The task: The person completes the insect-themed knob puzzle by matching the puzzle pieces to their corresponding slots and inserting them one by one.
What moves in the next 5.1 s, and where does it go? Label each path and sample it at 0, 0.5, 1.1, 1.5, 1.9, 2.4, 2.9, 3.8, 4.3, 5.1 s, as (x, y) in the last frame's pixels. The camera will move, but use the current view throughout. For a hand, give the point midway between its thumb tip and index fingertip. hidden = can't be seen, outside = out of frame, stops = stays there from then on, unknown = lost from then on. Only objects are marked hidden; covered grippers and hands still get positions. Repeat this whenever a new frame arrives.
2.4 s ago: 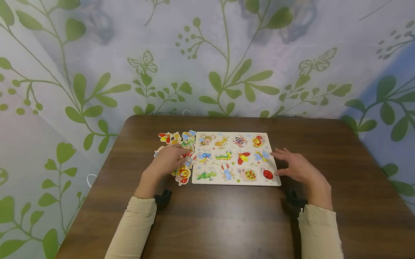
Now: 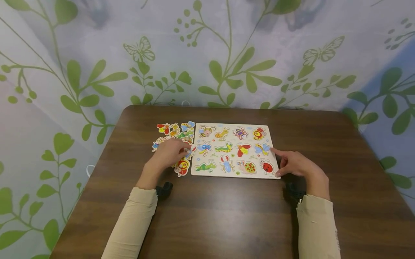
blue stag beetle puzzle piece with red pincers: (190, 152) (190, 152) (190, 151) (190, 152) (192, 151) (192, 150) (209, 152) (226, 160) (228, 164) (228, 166)
left hand: (192, 152) (192, 153) (191, 152) (194, 151) (196, 150) (196, 148) (213, 150) (229, 157) (232, 160) (232, 164)

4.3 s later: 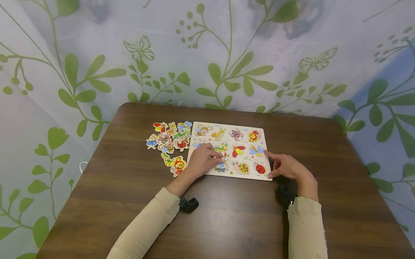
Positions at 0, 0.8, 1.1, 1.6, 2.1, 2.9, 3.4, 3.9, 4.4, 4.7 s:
left hand: (226, 160) (226, 163) (225, 164) (225, 163) (208, 147) (181, 140) (183, 142) (183, 142) (185, 141) (186, 140)

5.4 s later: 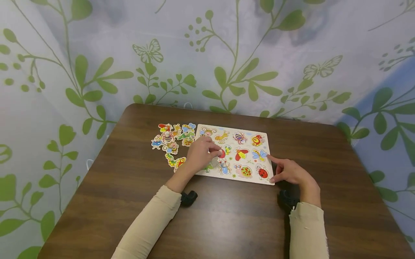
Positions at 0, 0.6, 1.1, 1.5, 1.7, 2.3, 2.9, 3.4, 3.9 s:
red ladybug puzzle piece: (220, 153) (256, 166) (264, 170) stops
left hand: (225, 152) (260, 164) (268, 166) (268, 170) (268, 170) (265, 170) (228, 142) (191, 131) (190, 134)

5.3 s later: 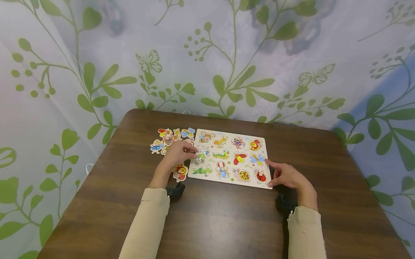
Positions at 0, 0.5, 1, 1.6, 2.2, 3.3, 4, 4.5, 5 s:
green grasshopper puzzle piece: (199, 157) (204, 170) (204, 170) (204, 170) (204, 170) (201, 170) stops
left hand: (201, 155) (205, 169) (205, 170) (205, 171) (205, 172) (186, 140) (192, 142) (192, 144) (190, 146)

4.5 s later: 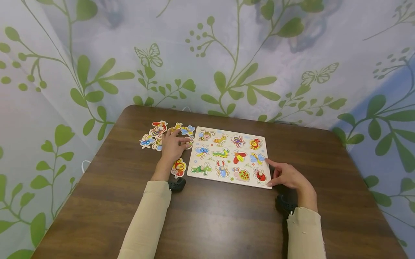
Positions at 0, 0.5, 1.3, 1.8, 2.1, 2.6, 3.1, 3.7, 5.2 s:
yellow spotted snail puzzle piece: (188, 144) (186, 146) (193, 145) (225, 158) (237, 168) (243, 173) stops
left hand: (191, 142) (189, 144) (197, 144) (231, 159) (242, 168) (248, 172) (249, 175) (246, 166) (170, 133)

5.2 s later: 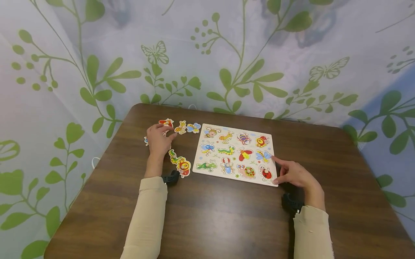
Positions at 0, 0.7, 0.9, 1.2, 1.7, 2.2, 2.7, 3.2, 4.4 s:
striped bee puzzle piece with blue wings: hidden (164, 142) (163, 142) (166, 143) (172, 142) (178, 139) (191, 137) (203, 135) (212, 132)
left hand: (176, 131) (168, 142) (167, 142) (168, 142) (172, 142) (181, 137) (193, 137) (203, 135) (214, 131)

